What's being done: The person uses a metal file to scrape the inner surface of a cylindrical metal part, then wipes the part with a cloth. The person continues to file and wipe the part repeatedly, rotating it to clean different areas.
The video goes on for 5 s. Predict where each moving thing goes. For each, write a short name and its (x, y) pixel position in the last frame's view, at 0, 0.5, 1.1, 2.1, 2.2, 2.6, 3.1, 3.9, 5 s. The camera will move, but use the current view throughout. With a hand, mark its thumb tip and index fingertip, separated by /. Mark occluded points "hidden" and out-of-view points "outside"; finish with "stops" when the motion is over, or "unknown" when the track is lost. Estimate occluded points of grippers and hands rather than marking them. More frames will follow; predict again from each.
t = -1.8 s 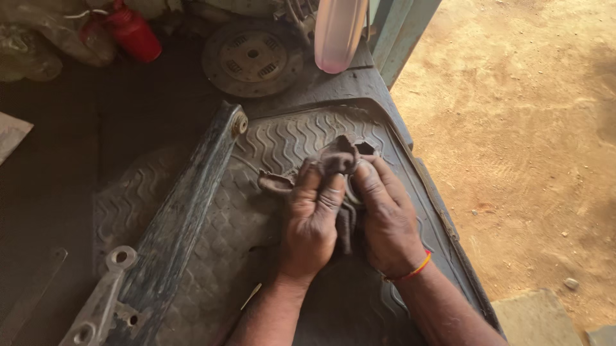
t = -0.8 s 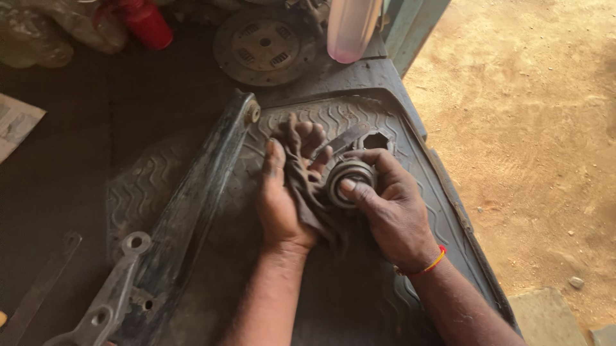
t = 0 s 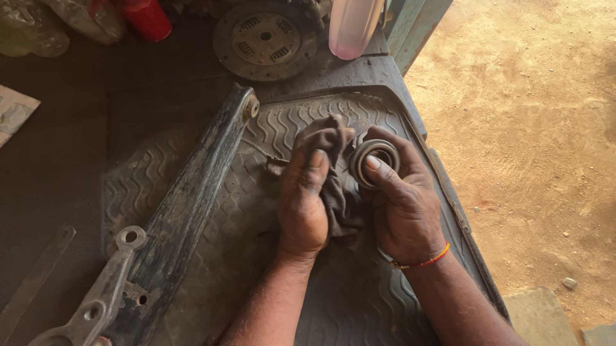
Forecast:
round metal bearing: (375, 163) (358, 189) (350, 178) (376, 169) (377, 171) (359, 189) (353, 169) (348, 192) hidden
dark brown cloth rag: (336, 178) (344, 167) (307, 180) (356, 169) (359, 170) (345, 178) (343, 180) (328, 171) (336, 172)
left hand: (318, 153)/(342, 137) (346, 157)/(361, 150) (283, 133)/(304, 121) (358, 160)/(374, 137) (358, 164)/(375, 141) (339, 150)/(360, 150) (322, 142)/(345, 138) (324, 141)/(338, 132) (329, 144)/(335, 133)
right hand: (374, 161)/(374, 133) (351, 176)/(345, 158) (352, 174)/(345, 150) (372, 159)/(364, 136) (375, 166)/(363, 127) (352, 178)/(351, 129) (359, 168)/(351, 135) (342, 186)/(349, 133) (346, 179)/(336, 144)

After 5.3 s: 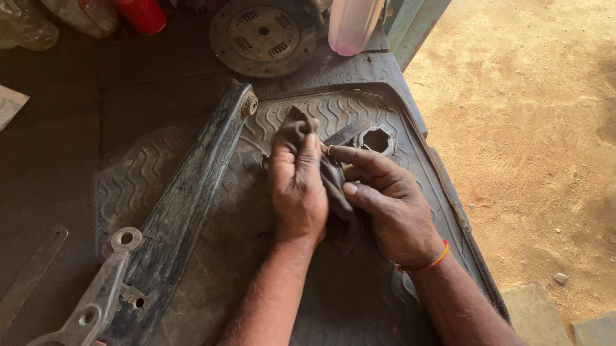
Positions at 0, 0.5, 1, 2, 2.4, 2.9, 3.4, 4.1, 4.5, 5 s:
round metal bearing: hidden (389, 143) (363, 158) (314, 148) (320, 157) (329, 162) (338, 168) (336, 173) (317, 163) (319, 155)
dark brown cloth rag: (327, 173) (354, 188) (354, 216) (371, 180) (393, 172) (348, 170) (365, 180) (355, 187) (370, 178) (356, 177)
left hand: (306, 138)/(309, 122) (332, 148)/(354, 138) (360, 150)/(362, 141) (287, 142)/(324, 117) (283, 134)/(337, 129) (330, 138)/(351, 137) (352, 160)/(357, 158) (344, 159)/(354, 172) (298, 138)/(335, 128) (296, 133)/(322, 133)
right hand: (346, 186)/(331, 150) (422, 140)/(393, 124) (388, 152)/(380, 125) (412, 156)/(404, 138) (435, 149)/(432, 122) (346, 198)/(352, 134) (361, 190)/(362, 136) (343, 200)/(348, 144) (418, 162)/(402, 129) (392, 170)/(386, 147)

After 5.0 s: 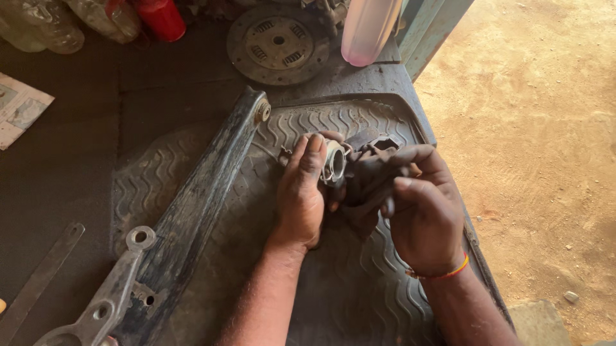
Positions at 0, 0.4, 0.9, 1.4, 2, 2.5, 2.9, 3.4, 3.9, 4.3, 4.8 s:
round metal bearing: (332, 161) (348, 174) (327, 162) (357, 175) (356, 166) (352, 165) (358, 161) (345, 151) (331, 168) (295, 264) (322, 255)
dark brown cloth rag: (369, 185) (360, 190) (347, 183) (364, 196) (370, 171) (369, 170) (386, 174) (358, 181) (370, 200) (406, 224) outside
left hand: (311, 140)/(335, 140) (345, 146)/(357, 163) (315, 131)/(343, 151) (357, 148)/(367, 171) (346, 146)/(362, 150) (347, 151)/(357, 146) (349, 144)/(356, 147) (340, 122)/(354, 145) (312, 139)/(337, 154) (289, 240)/(291, 250) (327, 243)/(316, 231)
right hand: (404, 178)/(398, 155) (337, 237)/(337, 216) (336, 229)/(342, 225) (337, 226)/(349, 220) (346, 197)/(355, 204) (345, 195)/(358, 209) (357, 193)/(364, 202) (360, 192)/(360, 204) (361, 235)/(355, 222) (424, 236)/(390, 215) outside

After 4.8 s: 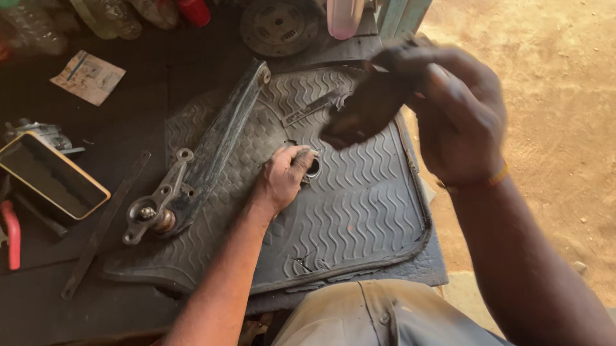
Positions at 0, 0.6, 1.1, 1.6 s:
round metal bearing: (310, 164) (244, 146) (306, 164) (314, 165)
dark brown cloth rag: (375, 98) (310, 187) (307, 199) (307, 199)
left hand: (311, 154)/(309, 151) (240, 151)/(241, 134) (307, 164)/(301, 145) (322, 182)/(305, 143)
right hand: (441, 78)/(402, 74) (327, 204)/(304, 172) (341, 147)/(339, 138) (328, 107)/(325, 98)

